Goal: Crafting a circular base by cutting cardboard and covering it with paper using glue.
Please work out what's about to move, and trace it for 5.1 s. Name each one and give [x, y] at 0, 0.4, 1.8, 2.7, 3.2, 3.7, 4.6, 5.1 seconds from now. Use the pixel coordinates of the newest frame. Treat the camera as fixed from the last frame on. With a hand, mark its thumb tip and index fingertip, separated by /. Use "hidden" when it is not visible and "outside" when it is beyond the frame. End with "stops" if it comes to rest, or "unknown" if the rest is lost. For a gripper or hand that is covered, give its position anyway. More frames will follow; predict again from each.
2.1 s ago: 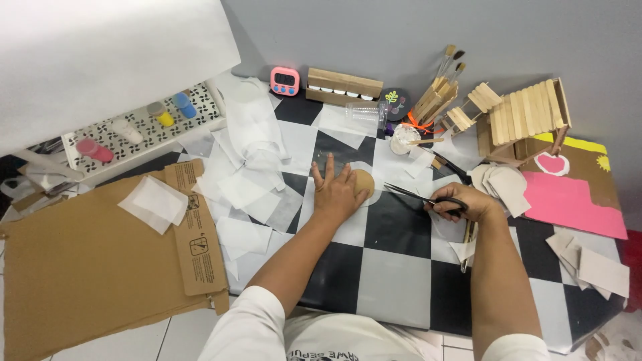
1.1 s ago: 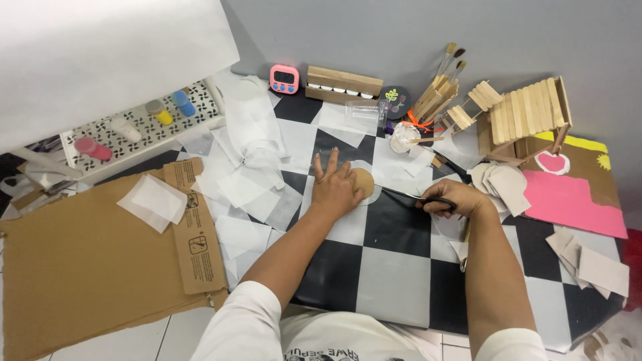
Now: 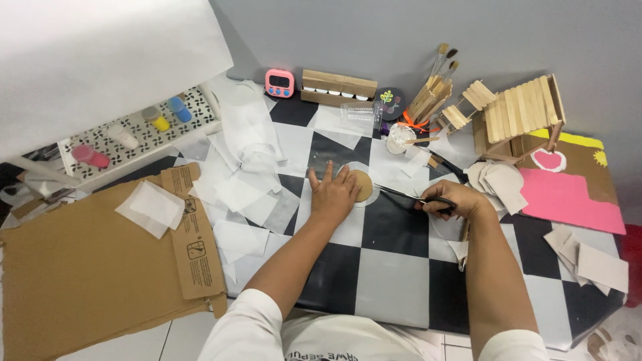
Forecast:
left hand: [358, 188]/[355, 176] [369, 197]/[355, 174] [362, 195]/[355, 174] [366, 194]/[357, 170] [370, 192]/[358, 172] [367, 193]/[359, 172] [360, 193]/[358, 171] [362, 192]/[358, 172]

